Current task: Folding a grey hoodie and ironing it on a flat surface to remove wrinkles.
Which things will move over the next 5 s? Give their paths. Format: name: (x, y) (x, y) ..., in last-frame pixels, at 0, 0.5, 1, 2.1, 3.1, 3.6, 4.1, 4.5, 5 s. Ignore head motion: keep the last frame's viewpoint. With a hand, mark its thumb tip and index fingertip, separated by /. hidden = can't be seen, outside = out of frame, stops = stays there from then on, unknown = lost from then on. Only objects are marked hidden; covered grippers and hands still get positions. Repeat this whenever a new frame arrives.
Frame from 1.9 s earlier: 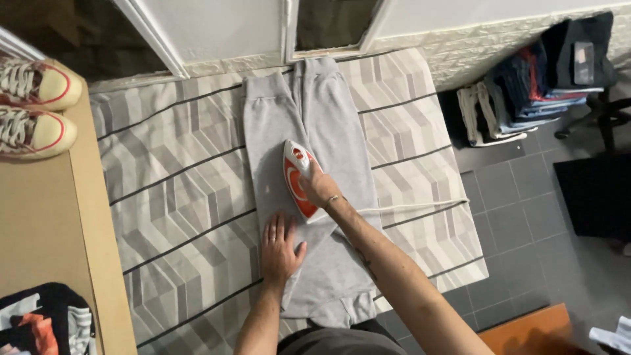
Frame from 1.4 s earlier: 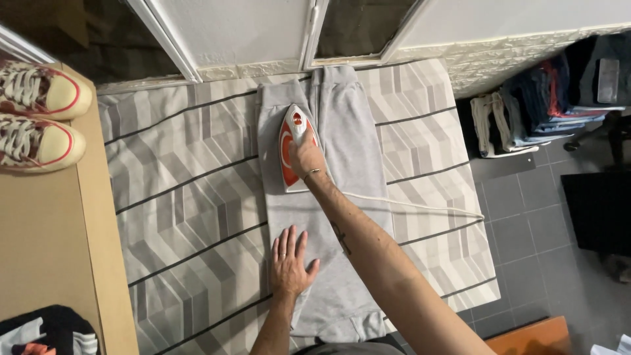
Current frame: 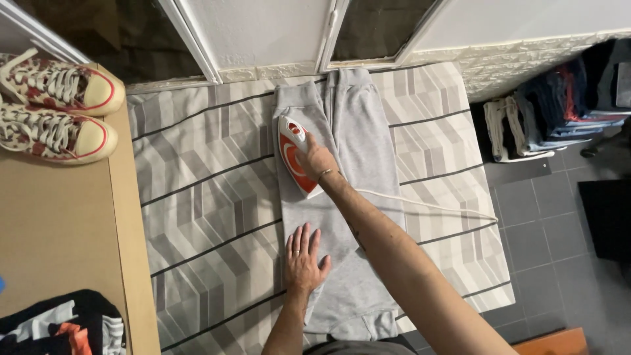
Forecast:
orange and white steam iron: (301, 157) (321, 185) (315, 155) (341, 237) (351, 225) (352, 223) (345, 182) (334, 155) (332, 171)
left hand: (328, 258)/(318, 230) (327, 256)/(318, 230) (328, 256)/(318, 229) (313, 318)/(318, 302) (322, 304)/(315, 304) (328, 256)/(326, 240) (337, 263)/(332, 236) stops
right hand: (296, 152)/(307, 136) (321, 183)/(328, 168) (310, 149)/(317, 141) (350, 246)/(326, 236) (354, 228)/(364, 211) (354, 219)/(363, 204) (346, 178)/(357, 163) (332, 148)/(344, 137) (326, 167)/(337, 151)

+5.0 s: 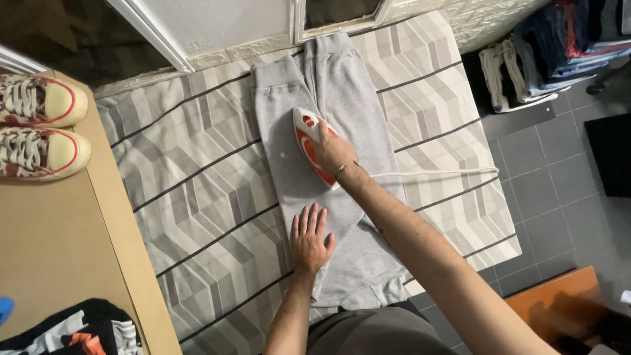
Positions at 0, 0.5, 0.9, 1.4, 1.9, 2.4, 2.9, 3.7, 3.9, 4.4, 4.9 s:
orange and white steam iron: (317, 147) (295, 145) (287, 147) (280, 139) (283, 163) (295, 217) (311, 258) (366, 247) (355, 199) (325, 141) (324, 144)
left hand: (332, 236)/(326, 209) (333, 234)/(325, 208) (332, 234)/(324, 208) (332, 234)/(325, 208) (332, 236)/(325, 212) (334, 298)/(333, 282) (360, 345)/(366, 339) (302, 227)/(294, 211) (339, 238)/(319, 216) (340, 240)/(329, 217) (340, 240)/(329, 216)
right hand: (310, 143)/(320, 125) (287, 141)/(297, 123) (278, 143)/(287, 124) (271, 133)/(283, 118) (274, 162)/(282, 141) (285, 226)/(291, 201) (302, 276)/(298, 248) (366, 258)/(362, 227) (351, 215)/(354, 186) (324, 138)/(332, 118) (321, 145)/(329, 123)

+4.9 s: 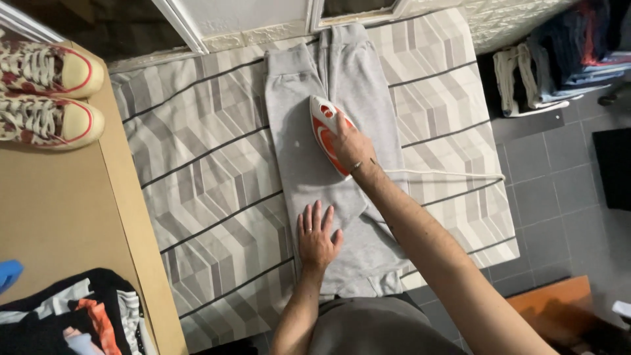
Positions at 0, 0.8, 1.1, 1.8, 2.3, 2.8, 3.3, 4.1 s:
orange and white steam iron: (332, 136) (361, 209) (342, 225) (347, 256) (478, 244) (503, 230) (502, 230) (512, 237)
left hand: (340, 232)/(332, 208) (315, 296)/(319, 281) (318, 291)/(305, 275) (306, 289)/(305, 283) (336, 297)/(341, 290) (356, 312)/(358, 300) (364, 316)/(361, 295) (332, 302)/(323, 296)
right hand: (330, 136)/(339, 115) (371, 217)/(362, 191) (348, 235)/(331, 210) (361, 267)/(348, 245) (495, 264)/(495, 251) (503, 248)/(508, 237) (498, 243)/(506, 245) (443, 287)/(445, 279)

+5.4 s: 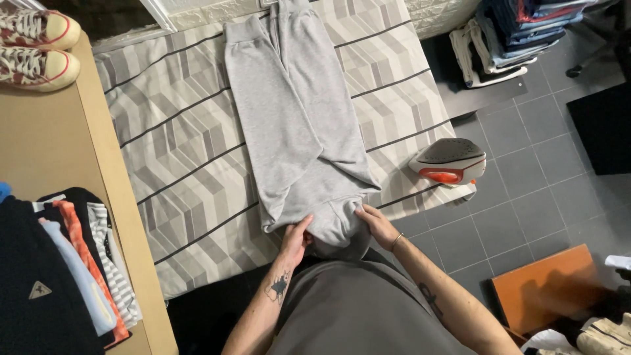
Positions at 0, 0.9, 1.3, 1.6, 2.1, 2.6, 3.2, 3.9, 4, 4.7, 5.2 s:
grey hoodie: (301, 133) (299, 138) (301, 104) (286, 44) (272, 47) (273, 45) (275, 49) (277, 54) (275, 48) (276, 48) (278, 56)
left hand: (313, 214)/(308, 225) (295, 177)/(294, 196) (279, 114)/(279, 138) (250, 12)/(255, 31) (222, 75)/(214, 77) (242, 92)/(232, 89) (253, 99)/(238, 105) (251, 97)/(243, 107) (249, 89)/(240, 104) (247, 100)/(248, 111) (250, 93)/(236, 106)
right hand: (357, 212)/(353, 215) (360, 192)/(356, 177) (355, 118)/(351, 105) outside (332, 54)/(343, 53) (337, 68)/(338, 61) (325, 72)/(333, 76) (332, 91)/(341, 96) (332, 86)/(338, 90) (319, 84)/(324, 76) (328, 85)/(342, 90)

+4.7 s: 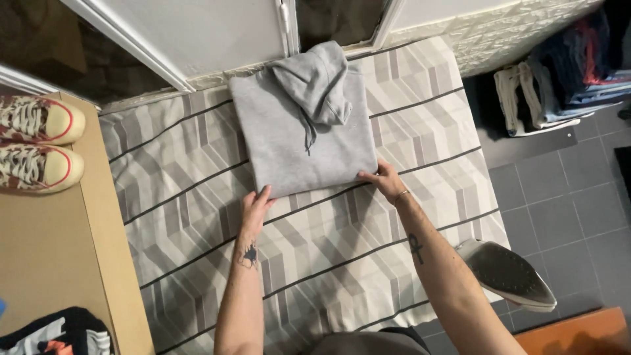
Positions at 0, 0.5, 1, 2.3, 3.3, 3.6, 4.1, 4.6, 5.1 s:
grey hoodie: (306, 125) (307, 128) (318, 155) (325, 249) (323, 246) (324, 255) (324, 246) stops
left hand: (269, 185)/(269, 191) (273, 178)/(256, 185) (269, 199)/(255, 188) (268, 266)/(253, 258) (256, 228)/(253, 225) (262, 223)/(250, 212) (322, 179)/(324, 169) (329, 149)/(319, 140) (325, 119)/(325, 118)
right hand: (354, 176)/(359, 164) (361, 164)/(376, 166) (375, 189)/(377, 173) (384, 256)/(395, 247) (373, 213)/(375, 209) (370, 207)/(383, 194) (326, 219)/(329, 200) (329, 282)/(323, 262) (330, 278)/(327, 263)

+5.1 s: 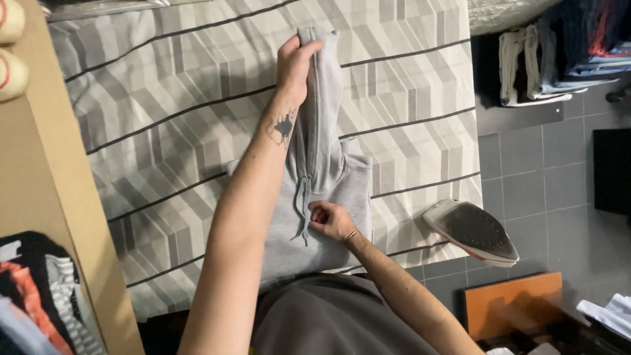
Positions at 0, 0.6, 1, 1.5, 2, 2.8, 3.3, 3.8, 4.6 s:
grey hoodie: (308, 195) (303, 207) (307, 213) (308, 224) (303, 233) (305, 223) (304, 222) (306, 213) (304, 227)
left hand: (321, 47)/(321, 46) (271, 218)/(293, 203) (274, 240)/(266, 228) (286, 248)/(279, 239) (345, 268)/(350, 257) (340, 274)/(338, 275) (329, 258)/(328, 254) (307, 219)/(310, 212) (306, 209)/(330, 199)
right hand: (311, 224)/(308, 210) (331, 204)/(324, 203) (329, 218)/(328, 216) (331, 219)/(342, 208) (328, 215)/(339, 190) (325, 236)/(330, 230) (323, 243)/(325, 237) (317, 251)/(325, 244) (330, 225)/(347, 217)

